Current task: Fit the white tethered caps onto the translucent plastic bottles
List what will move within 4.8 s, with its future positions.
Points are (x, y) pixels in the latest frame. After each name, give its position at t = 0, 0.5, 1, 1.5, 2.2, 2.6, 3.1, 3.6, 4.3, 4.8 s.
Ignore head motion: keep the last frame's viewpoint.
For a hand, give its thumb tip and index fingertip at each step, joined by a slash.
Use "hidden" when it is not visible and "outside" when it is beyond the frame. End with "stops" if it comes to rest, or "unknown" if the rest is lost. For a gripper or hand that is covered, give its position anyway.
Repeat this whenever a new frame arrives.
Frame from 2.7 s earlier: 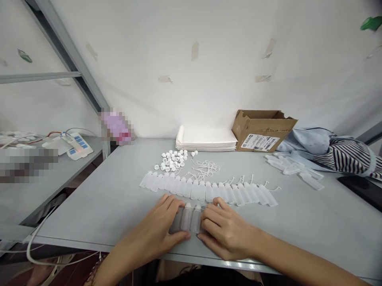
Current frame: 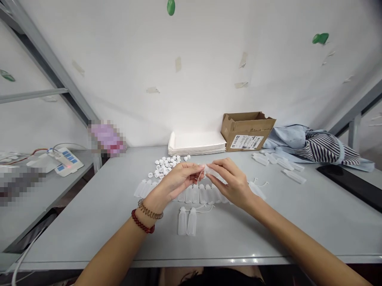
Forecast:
translucent plastic bottle: (212, 172) (212, 170) (210, 172) (214, 176) (204, 222) (201, 222) (199, 224) (200, 222) (206, 223) (206, 223)
white cap tether: (201, 174) (204, 170) (204, 166) (217, 166) (212, 209) (207, 211) (205, 213) (204, 207) (211, 210) (217, 212)
left hand: (206, 164)/(203, 175) (208, 166)/(208, 169) (205, 163)/(207, 165) (217, 187)/(214, 164) (204, 236)/(206, 209) (199, 237)/(204, 210) (200, 242)/(202, 212) (202, 246)/(202, 209) (201, 229)/(197, 196) (198, 171)/(200, 175)
right hand: (211, 172)/(205, 166) (211, 173)/(204, 167) (210, 170)/(205, 164) (215, 170)/(208, 172) (222, 210)/(215, 210) (219, 212)/(207, 214) (215, 216)/(207, 216) (217, 215)/(207, 215) (218, 216)/(207, 216) (261, 154)/(257, 154)

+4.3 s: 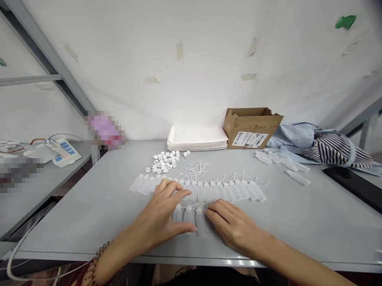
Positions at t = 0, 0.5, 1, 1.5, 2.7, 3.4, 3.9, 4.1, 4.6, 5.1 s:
translucent plastic bottle: (298, 178) (298, 177) (298, 176) (295, 170) (218, 181) (218, 178) (225, 179) (224, 181) (214, 191) (215, 222)
white cap tether: hidden (199, 168) (207, 167) (202, 150) (204, 183) (213, 173) (241, 176) (233, 174) (226, 183) (218, 205)
left hand: (198, 230)/(195, 195) (197, 169)/(199, 173) (210, 165)/(208, 169) (204, 138)/(204, 143) (213, 172)/(211, 174) (215, 169)/(217, 174) (217, 183)/(221, 165) (224, 197)/(224, 166) (211, 199)/(217, 181) (214, 233)/(211, 218)
right hand: (216, 217)/(204, 215) (265, 153)/(261, 153) (296, 176)/(302, 174) (291, 167)/(303, 180) (216, 184)/(212, 176) (219, 186)/(215, 168) (227, 172)/(214, 171) (227, 170)/(216, 180) (223, 183)/(224, 178) (230, 205)/(221, 208)

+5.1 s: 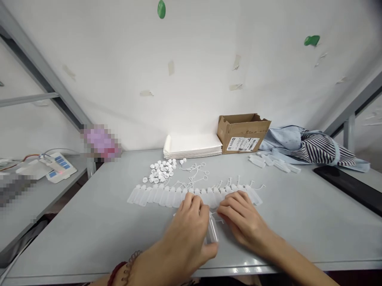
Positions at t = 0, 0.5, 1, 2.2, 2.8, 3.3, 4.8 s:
translucent plastic bottle: hidden hidden hidden hidden (259, 162) (257, 162) (214, 177)
white cap tether: (215, 211) hidden hidden (223, 217) stops
white cap tether: hidden hidden hidden (192, 167) (194, 166) (183, 166) (207, 181)
left hand: (212, 240)/(208, 224) (211, 243)/(203, 227) (211, 243)/(203, 228) (187, 169)/(190, 171) (196, 164)/(193, 168) (189, 158)/(187, 164) (209, 172)/(208, 186)
right hand: (226, 210)/(218, 214) (227, 216)/(218, 221) (225, 216)/(218, 222) (267, 156)/(265, 158) (259, 165)/(254, 161) (256, 163)/(253, 164) (215, 181)/(208, 170)

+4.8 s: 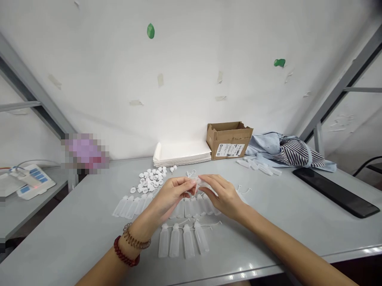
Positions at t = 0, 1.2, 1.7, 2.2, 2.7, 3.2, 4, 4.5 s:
translucent plastic bottle: (202, 184) (205, 185) (209, 180) (207, 181) (202, 183) (211, 195) (210, 240) (206, 239)
white cap tether: (195, 188) (197, 185) (187, 178) (186, 192) (197, 183) (214, 185) (216, 223) (211, 226)
left hand: (197, 179)/(195, 193) (203, 184)/(201, 192) (189, 173)/(189, 183) (197, 180)/(197, 191) (197, 180)/(198, 194) (220, 211)/(212, 182) (216, 257)/(207, 228) (213, 256)/(203, 229)
right hand: (203, 187)/(196, 177) (204, 187)/(199, 180) (207, 181)/(204, 176) (206, 182)/(203, 172) (203, 185)/(199, 179) (213, 190)/(207, 188) (221, 219)/(220, 219) (223, 223)/(216, 230)

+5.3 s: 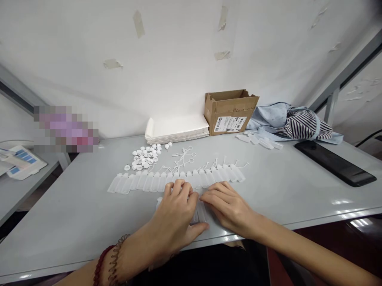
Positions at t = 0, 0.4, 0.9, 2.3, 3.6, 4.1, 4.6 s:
translucent plastic bottle: hidden hidden hidden (243, 141) (190, 154) (193, 159) (194, 162)
white cap tether: hidden hidden hidden (189, 151) (176, 154) (186, 156) (206, 156)
left hand: (206, 226)/(196, 205) (205, 228)/(196, 204) (205, 218)/(195, 195) (186, 150)/(187, 158) (173, 153)/(175, 153) (181, 161)/(190, 158) (185, 164)/(187, 154)
right hand: (211, 200)/(200, 202) (222, 182)/(214, 182) (250, 152)/(249, 151) (244, 141)/(240, 139) (196, 160)/(188, 147) (196, 164)/(184, 147) (196, 161)/(188, 153)

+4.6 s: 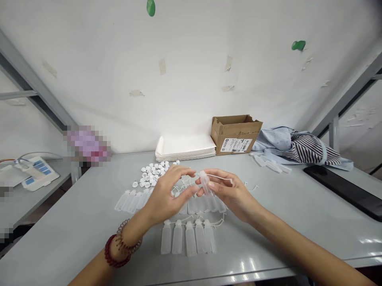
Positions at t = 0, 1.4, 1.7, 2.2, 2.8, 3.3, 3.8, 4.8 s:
translucent plastic bottle: (205, 184) (218, 239) stops
translucent plastic bottle: hidden hidden hidden hidden (260, 160) (264, 161) (259, 160) (215, 160)
white cap tether: (217, 177) (225, 222) (225, 223) (217, 221) (227, 222) stops
white cap tether: hidden hidden hidden hidden hidden (192, 173) (187, 160) (175, 164)
left hand: (198, 185)/(199, 175) (224, 251)/(213, 228) (224, 252)/(213, 228) (223, 253)/(211, 232) (192, 179)/(189, 177) (192, 169)/(187, 174) (187, 150)/(186, 155) (176, 155)/(178, 159)
right hand: (208, 183)/(200, 174) (241, 222)/(232, 225) (238, 221)/(230, 226) (229, 222)/(219, 229) (272, 154)/(271, 149) (261, 160)/(257, 159) (258, 162)/(258, 159) (217, 164)/(214, 159)

